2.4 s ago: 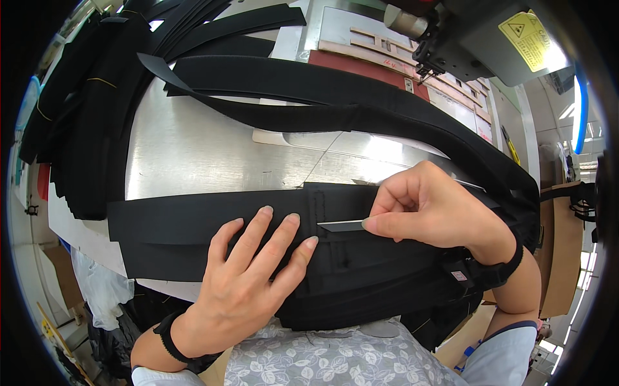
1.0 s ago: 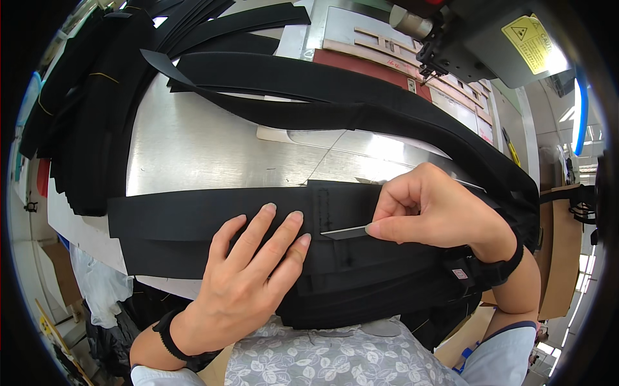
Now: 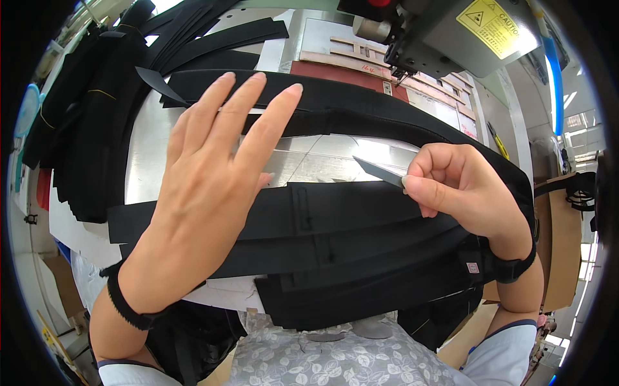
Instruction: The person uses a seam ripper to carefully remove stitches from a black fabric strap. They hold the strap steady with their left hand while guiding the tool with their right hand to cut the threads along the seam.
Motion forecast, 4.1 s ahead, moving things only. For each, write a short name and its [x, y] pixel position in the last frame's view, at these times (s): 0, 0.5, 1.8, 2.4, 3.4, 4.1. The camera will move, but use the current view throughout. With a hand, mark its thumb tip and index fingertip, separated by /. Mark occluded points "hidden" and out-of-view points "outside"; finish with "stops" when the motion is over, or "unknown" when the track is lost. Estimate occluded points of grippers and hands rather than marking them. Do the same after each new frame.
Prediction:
thin metal blade: [380, 172] [363, 204] [342, 202] [329, 200] [342, 193] [334, 191]
black fabric strap: [331, 123] [312, 208] stops
left hand: [242, 165]/[286, 100] [244, 250]/[271, 224] [323, 283]/[307, 221] [322, 285]/[308, 223] [318, 283]/[308, 224] [316, 282]/[309, 223]
right hand: [403, 182]/[410, 193] [391, 213]/[396, 221] [370, 207]/[375, 210] [359, 206]/[366, 207] [365, 200]/[374, 205] [358, 196]/[367, 204]

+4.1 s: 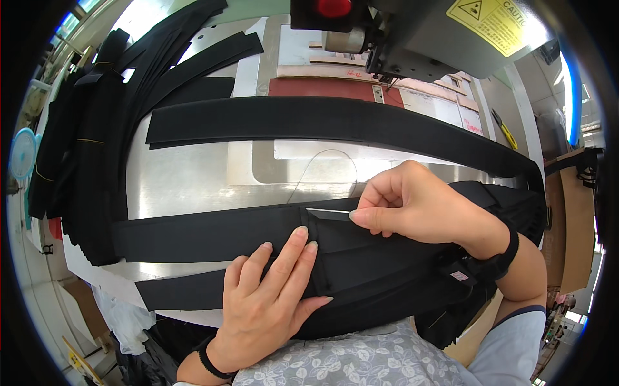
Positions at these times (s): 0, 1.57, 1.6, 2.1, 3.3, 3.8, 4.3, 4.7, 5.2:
thin metal blade: [331, 214] [334, 220] [334, 220] [322, 219] [325, 238] [337, 243] [337, 245] [335, 247] [346, 246]
left hand: [322, 301]/[309, 248] [322, 300]/[310, 248] [322, 300]/[310, 248] [321, 300]/[311, 249] [319, 300]/[303, 256] [321, 300]/[300, 258] [320, 299]/[298, 258] [319, 297]/[294, 261] [319, 299]/[303, 257]
right hand: [355, 219]/[366, 223] [360, 223]/[370, 226] [361, 224]/[371, 227] [350, 224]/[362, 224] [355, 243]/[364, 237] [365, 245]/[375, 245] [364, 247]/[374, 247] [361, 249]/[370, 246] [374, 247]/[383, 247]

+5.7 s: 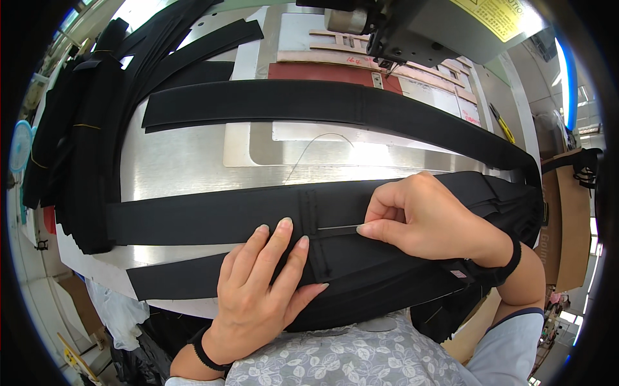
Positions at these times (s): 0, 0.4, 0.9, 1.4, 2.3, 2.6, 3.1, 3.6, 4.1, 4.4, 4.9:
thin metal blade: [339, 230] [342, 234] [342, 234] [337, 233] [336, 224] [370, 210] [403, 185] [445, 184] [373, 219] [352, 234] [372, 133]
black fabric strap: [308, 208] [307, 210] [306, 208] [304, 206] [304, 207] [303, 187] stops
black fabric strap: [360, 103] [360, 103] [360, 103] [360, 103] [360, 103] [360, 103] [360, 103] [367, 125] [336, 200] [353, 197] [344, 107]
right hand: [367, 232]/[376, 229] [368, 236]/[379, 236] [372, 235]/[380, 235] [366, 238]/[374, 232] [364, 229]/[376, 227] [397, 217]/[409, 216] [432, 191]/[441, 190] [468, 194]/[476, 198] [414, 229]/[418, 223] [391, 251]/[394, 242] [395, 166]/[398, 168]

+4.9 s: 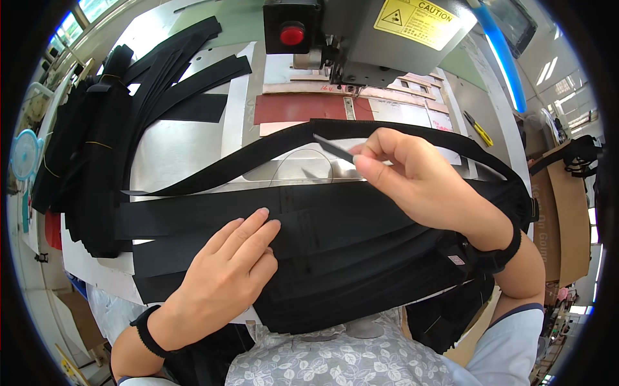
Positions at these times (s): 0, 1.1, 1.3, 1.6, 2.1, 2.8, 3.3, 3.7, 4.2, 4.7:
thin metal blade: [336, 150] [336, 245] [333, 244] [334, 245] [331, 245] [333, 240] [322, 239] [332, 234] [320, 236] [322, 232]
left hand: [256, 267]/[262, 257] [279, 286]/[296, 260] [277, 284]/[294, 259] [277, 286]/[292, 259] [278, 286]/[288, 261] [274, 286]/[300, 256] [277, 287]/[303, 257] stops
right hand: [356, 175]/[363, 177] [360, 241]/[368, 237] [358, 242]/[366, 238] [360, 241]/[366, 239] [355, 244]/[362, 239] [357, 241]/[364, 240] [349, 235]/[357, 235] [357, 235]/[367, 235] [350, 235]/[359, 233] [351, 233]/[360, 232]

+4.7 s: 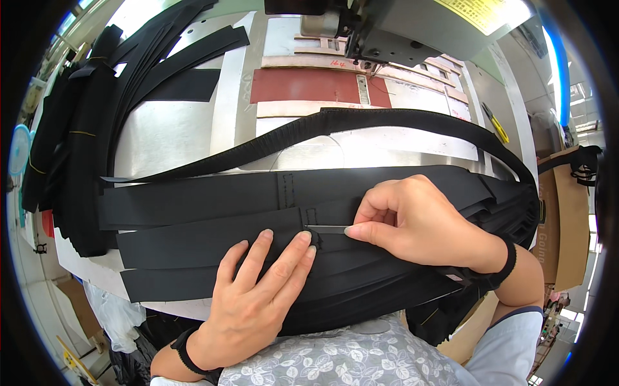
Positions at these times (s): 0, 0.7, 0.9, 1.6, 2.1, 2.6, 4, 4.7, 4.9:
thin metal blade: [328, 229] [325, 223] [340, 223] [339, 217] [327, 215] [318, 213] [317, 221] [331, 229] [332, 230]
right hand: [360, 233]/[370, 231] [356, 229]/[367, 228] [367, 229]/[377, 230] [365, 223]/[376, 225] [354, 220]/[365, 222] [347, 220]/[358, 222] [349, 226]/[361, 225] [358, 232]/[369, 231] [360, 234]/[371, 232]

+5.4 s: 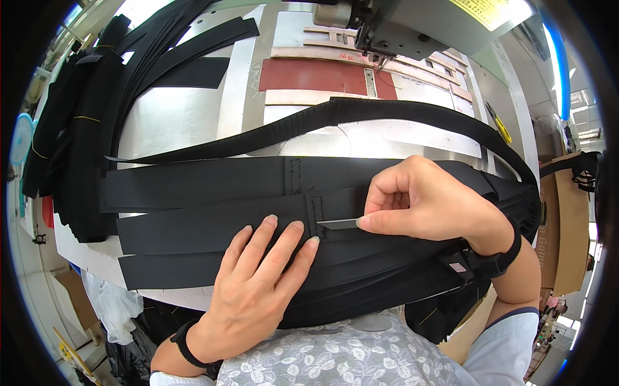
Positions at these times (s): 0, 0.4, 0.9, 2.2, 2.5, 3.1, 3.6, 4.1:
thin metal blade: [339, 224] [330, 219] [339, 233] [339, 236] [336, 235] [345, 233] [342, 234] [345, 240]
right hand: [366, 224]/[377, 226] [361, 223]/[371, 222] [368, 232]/[378, 232] [368, 234]/[378, 232] [364, 234]/[375, 232] [371, 232]/[384, 232] [370, 232]/[380, 228] [376, 235]/[384, 235]

